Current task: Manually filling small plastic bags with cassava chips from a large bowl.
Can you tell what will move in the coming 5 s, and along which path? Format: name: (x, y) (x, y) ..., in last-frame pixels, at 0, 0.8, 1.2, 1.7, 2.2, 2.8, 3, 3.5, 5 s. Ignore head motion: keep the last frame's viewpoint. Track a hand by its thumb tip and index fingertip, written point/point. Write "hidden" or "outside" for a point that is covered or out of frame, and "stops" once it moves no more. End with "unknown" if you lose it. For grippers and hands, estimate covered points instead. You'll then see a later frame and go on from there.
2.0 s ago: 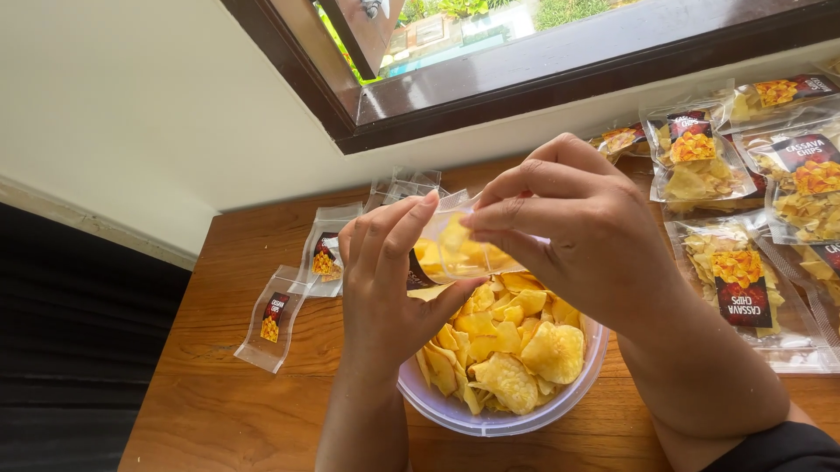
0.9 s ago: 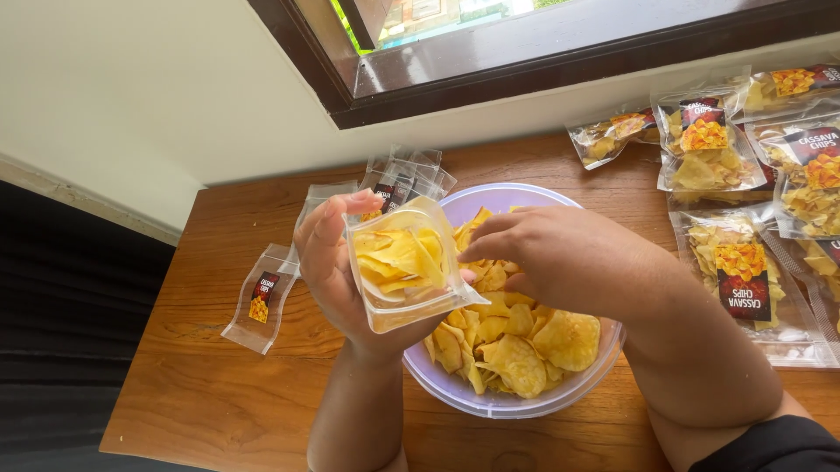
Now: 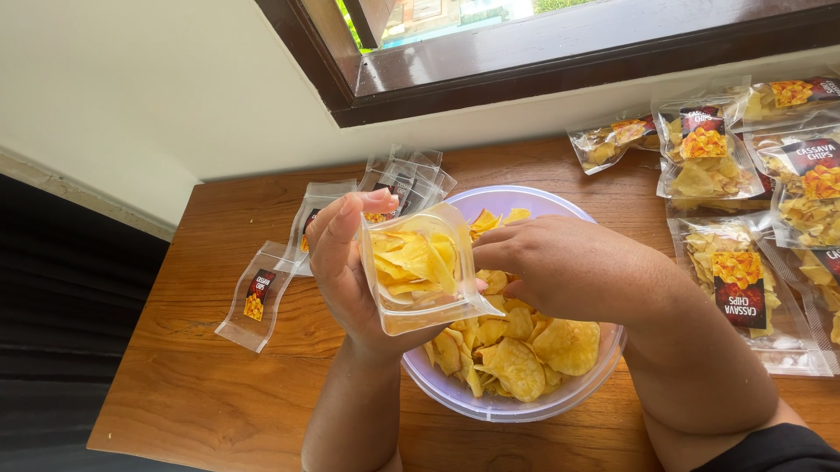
clear labelled zip bag of cassava chips: (417, 266) (420, 266) (423, 267) (420, 265) (452, 259) (487, 258) (472, 254) (498, 252) (478, 249)
round yellow cassava chip: hidden hidden hidden (515, 239) (617, 127) hidden hidden hidden hidden
left hand: (484, 294)/(348, 211) (488, 292)/(353, 209) (490, 297)/(354, 211) (489, 291)/(351, 208) (503, 297)/(402, 199) (520, 294)/(477, 207) (514, 283)/(464, 202) (515, 276)/(483, 208) (508, 287)/(463, 196)
right hand: (510, 299)/(483, 284) (499, 292)/(472, 286) (492, 274)/(492, 280) (474, 241)/(482, 243) (625, 145)/(668, 141) (508, 266)/(511, 250) (511, 260)/(493, 245) (502, 244)/(530, 225) (501, 309)/(533, 272)

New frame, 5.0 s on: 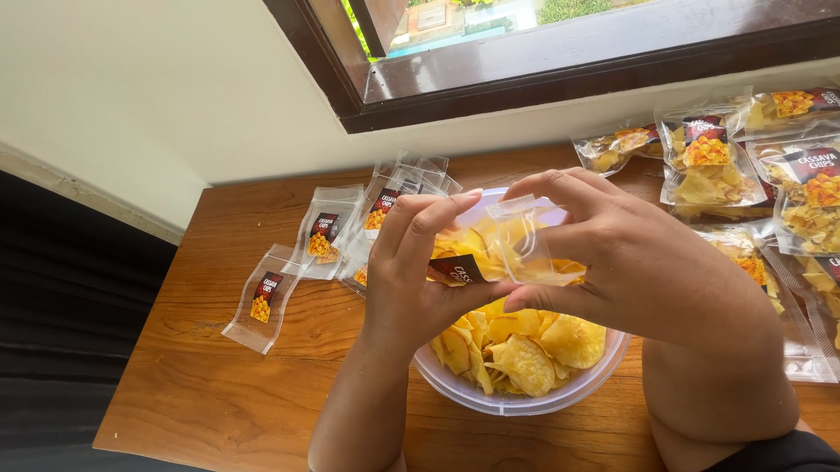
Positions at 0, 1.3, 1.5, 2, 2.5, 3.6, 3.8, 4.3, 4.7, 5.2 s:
clear labelled zip bag of cassava chips: (486, 252) (560, 168) (547, 180) (482, 232) (488, 255) (432, 205) (441, 206) (481, 222) (471, 248) (469, 262)
left hand: (515, 288)/(472, 200) (454, 266)/(370, 147) (471, 272)/(391, 144) (511, 261)/(453, 165) (484, 255)/(481, 189) (476, 227)/(370, 171) (494, 244)/(388, 164) (460, 257)/(434, 217) (446, 265)/(450, 207) (422, 267)/(442, 241)
right hand: (508, 310)/(539, 274) (752, 112)/(660, 137) (693, 135)/(651, 182) (523, 240)/(528, 231) (511, 248)/(502, 251) (587, 204)/(593, 202) (526, 247)/(521, 201) (514, 225)/(493, 185) (507, 237)/(497, 212) (516, 248)/(519, 229)

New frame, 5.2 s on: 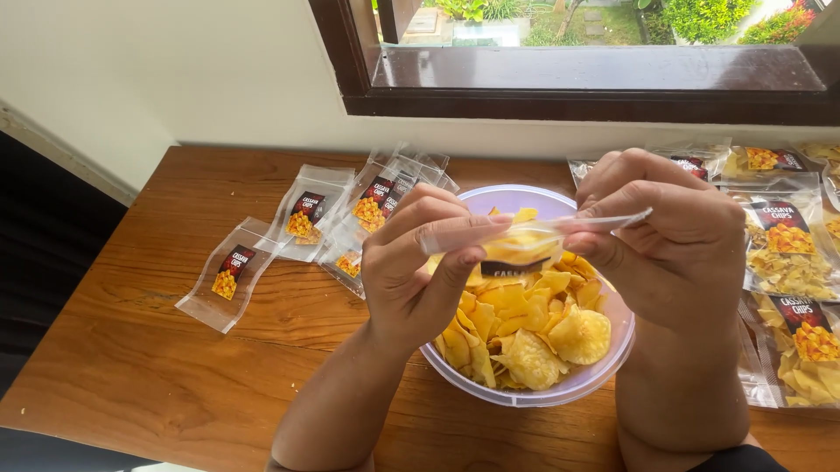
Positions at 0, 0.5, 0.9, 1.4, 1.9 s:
left hand: (476, 246)/(496, 223) (496, 249)/(515, 230) (507, 259)/(507, 253) (495, 258)/(491, 225) (480, 237)/(479, 238)
right hand: (567, 241)/(568, 223) (535, 265)/(561, 248) (522, 273)/(530, 251) (518, 279)/(534, 256) (526, 266)/(539, 232)

